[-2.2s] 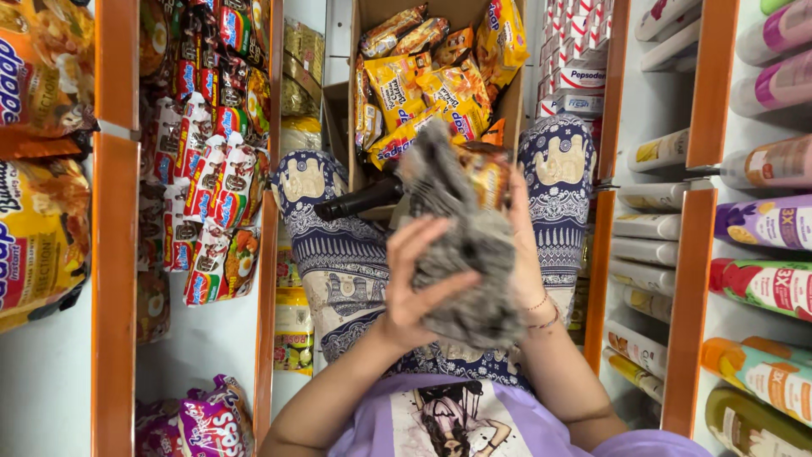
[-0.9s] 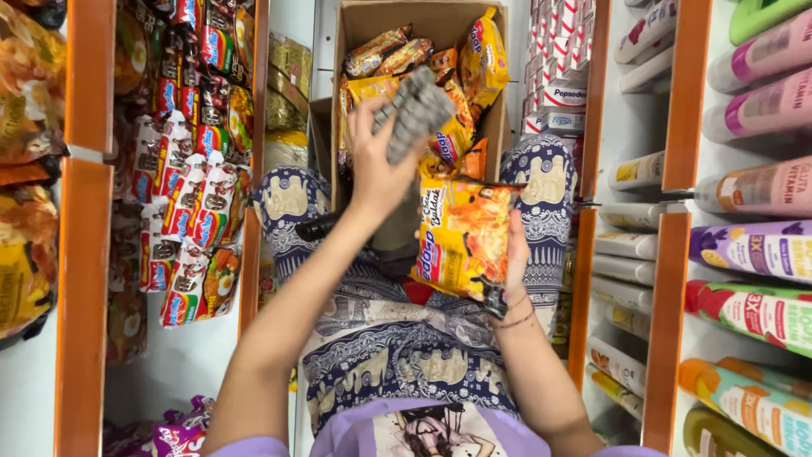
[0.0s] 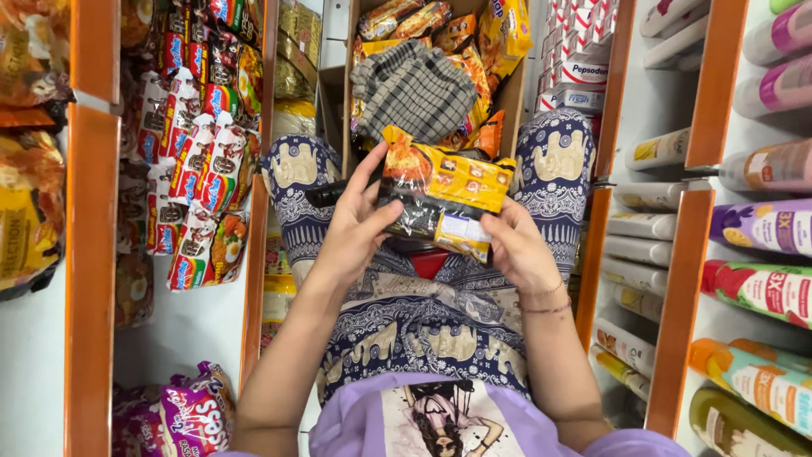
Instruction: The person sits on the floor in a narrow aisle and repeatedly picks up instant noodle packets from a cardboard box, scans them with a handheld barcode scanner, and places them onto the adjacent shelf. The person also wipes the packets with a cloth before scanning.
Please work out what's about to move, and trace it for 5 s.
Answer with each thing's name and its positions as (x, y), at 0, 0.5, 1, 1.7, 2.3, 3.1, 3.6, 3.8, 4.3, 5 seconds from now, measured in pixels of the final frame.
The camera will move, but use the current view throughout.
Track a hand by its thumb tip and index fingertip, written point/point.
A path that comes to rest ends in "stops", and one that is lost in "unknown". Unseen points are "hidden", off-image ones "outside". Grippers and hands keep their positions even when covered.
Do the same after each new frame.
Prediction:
black handheld barcode scanner: (330, 194) (330, 194) (301, 197) (380, 277) (387, 312) (438, 359) (413, 349) (394, 381) (267, 414) (130, 443)
yellow instant noodle packet: (444, 193) (472, 173) (494, 156) (519, 203) (489, 207) (492, 195) (452, 202) (399, 211) (210, 311) (57, 331)
left hand: (398, 203)/(387, 147) (371, 199)/(369, 161) (368, 247)/(350, 205) (441, 297)/(431, 289) (430, 348)/(410, 322) (434, 391)/(435, 346) (416, 385)/(403, 326) (404, 413)/(389, 345) (300, 429)/(225, 355) (168, 430)/(98, 430)
right hand: (482, 216)/(476, 185) (502, 197)/(494, 179) (504, 208)/(496, 174) (518, 255)/(484, 216) (501, 257)/(509, 206) (510, 232)/(508, 200) (461, 244)/(478, 200) (410, 259)/(432, 217) (306, 347)/(266, 320) (137, 300)/(91, 245)

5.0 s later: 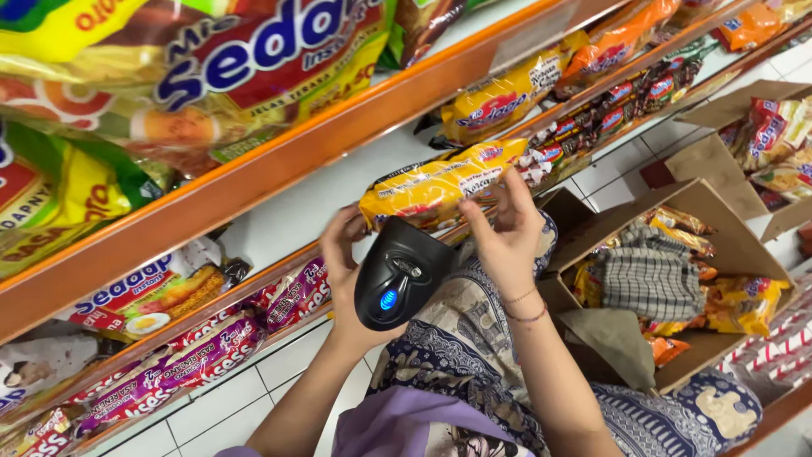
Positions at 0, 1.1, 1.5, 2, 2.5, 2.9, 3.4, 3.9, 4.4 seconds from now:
black handheld barcode scanner: (401, 273) (399, 248) (403, 253) (466, 282) (544, 283) (579, 291) (578, 289) (553, 287) (586, 321)
yellow instant noodle packet: (441, 182) (417, 149) (389, 165) stops
yellow instant noodle packet: hidden hidden hidden hidden hidden (662, 284) (666, 283) (716, 335) (635, 383)
left hand: (420, 290)/(403, 248) (410, 268)/(400, 224) (414, 278)/(402, 232) (484, 303)/(473, 258) (552, 311)/(550, 294) (582, 317)/(581, 297) (582, 315)/(580, 294) (561, 320)/(560, 310) (585, 371)/(603, 332)
right hand: (465, 206)/(496, 162) (431, 181)/(473, 136) (436, 180)/(483, 137) (489, 216)/(522, 185) (653, 312)/(675, 294) (631, 308)/(677, 294) (652, 298)/(697, 285) (743, 346)/(765, 328) (646, 394)/(600, 358)

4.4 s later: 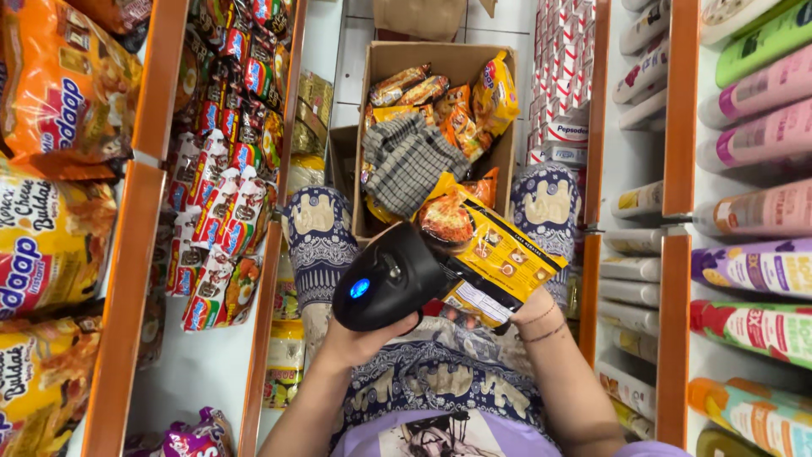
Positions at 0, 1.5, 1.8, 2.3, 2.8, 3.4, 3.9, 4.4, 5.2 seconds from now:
black handheld barcode scanner: (387, 277) (294, 288) (301, 280) (330, 278) (443, 347) (440, 350) (420, 348) (342, 404) (185, 427)
yellow instant noodle packet: (488, 251) (403, 247) (410, 251) (419, 239) (457, 196) (460, 198) (421, 207) (237, 315) (31, 392)
left hand: (420, 317)/(408, 268) (359, 297)/(326, 261) (364, 288)/(332, 261) (380, 286)/(357, 266) (439, 386)/(438, 338) (440, 388)/(433, 337) (427, 385)/(403, 323) (316, 372)/(276, 350) (220, 410)/(108, 417)
right hand: (501, 251)/(454, 257) (472, 306)/(445, 287) (483, 303)/(430, 290) (453, 259)/(443, 237) (481, 226)/(476, 204) (481, 226)/(475, 205) (437, 241)/(445, 207) (319, 334)/(298, 307) (163, 344)/(124, 271)

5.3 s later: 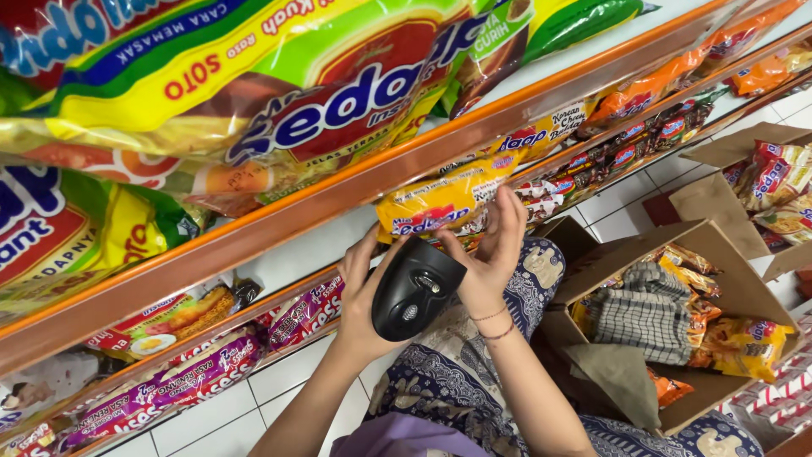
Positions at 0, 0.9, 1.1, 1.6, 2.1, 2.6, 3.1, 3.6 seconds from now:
black handheld barcode scanner: (416, 288) (413, 297) (414, 285) (403, 289) (466, 326) (623, 337) (642, 341) (619, 350)
yellow instant noodle packet: (447, 199) (428, 195) (423, 192) (424, 193) (424, 193) (424, 193) hidden hidden
yellow instant noodle packet: (746, 347) (746, 347) (746, 347) (746, 347) (746, 347) (746, 347) (771, 344) (775, 379)
left hand: (433, 309)/(403, 239) (425, 305)/(399, 245) (424, 302)/(397, 238) (413, 307)/(389, 252) (475, 335)/(473, 303) (627, 362)/(628, 337) (638, 365)/(639, 348) (613, 382)/(624, 348)
right hand: (438, 230)/(502, 188) (413, 220)/(476, 190) (404, 220)/(467, 181) (410, 231)/(462, 180) (499, 254)/(554, 226) (677, 358)/(718, 360) (715, 372)/(726, 376) (760, 427)/(758, 422)

